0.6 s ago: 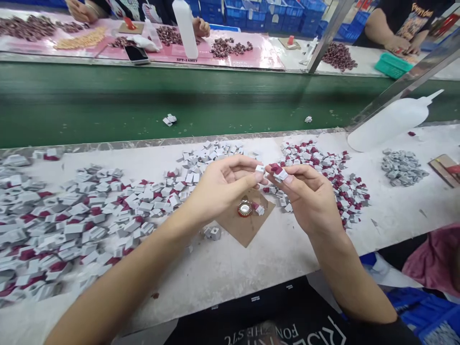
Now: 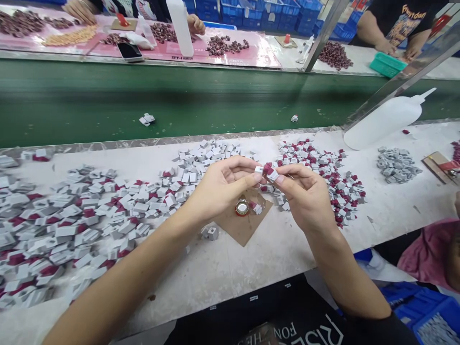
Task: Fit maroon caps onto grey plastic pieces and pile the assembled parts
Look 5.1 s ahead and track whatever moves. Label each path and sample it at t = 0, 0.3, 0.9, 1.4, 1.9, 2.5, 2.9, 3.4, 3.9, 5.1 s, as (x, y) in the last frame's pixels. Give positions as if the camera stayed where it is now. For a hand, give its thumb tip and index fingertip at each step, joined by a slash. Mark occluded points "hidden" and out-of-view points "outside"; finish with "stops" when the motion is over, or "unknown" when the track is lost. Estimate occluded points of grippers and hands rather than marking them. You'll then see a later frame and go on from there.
small grey plastic piece: (259, 171) (261, 172) (252, 154) (227, 115) (224, 118) (207, 120) stops
grey piece with maroon cap: (270, 172) (270, 174) (258, 156) (230, 115) (227, 118) (211, 118) stops
grey piece with maroon cap: hidden hidden hidden hidden (263, 142) (268, 170) (267, 189) (258, 206) (252, 209) (270, 178)
small grey plastic piece: hidden hidden hidden hidden hidden hidden hidden hidden (241, 162) (256, 176)
left hand: (265, 175)/(261, 172) (265, 175)/(262, 172) (254, 160)/(250, 158) (229, 127)/(226, 120) (225, 127)/(223, 117) (264, 172)/(268, 170) (256, 182)/(266, 187) (235, 168)/(237, 163) (241, 168)/(246, 162) (263, 181)/(263, 176)
right hand: (273, 175)/(277, 172) (270, 178)/(273, 174) (262, 156)/(263, 151) (264, 122)/(260, 119) (261, 149)/(266, 138) (269, 173)/(273, 164) (269, 186)/(266, 183) (264, 206)/(262, 204) (259, 213)/(254, 213) (273, 179)/(275, 178)

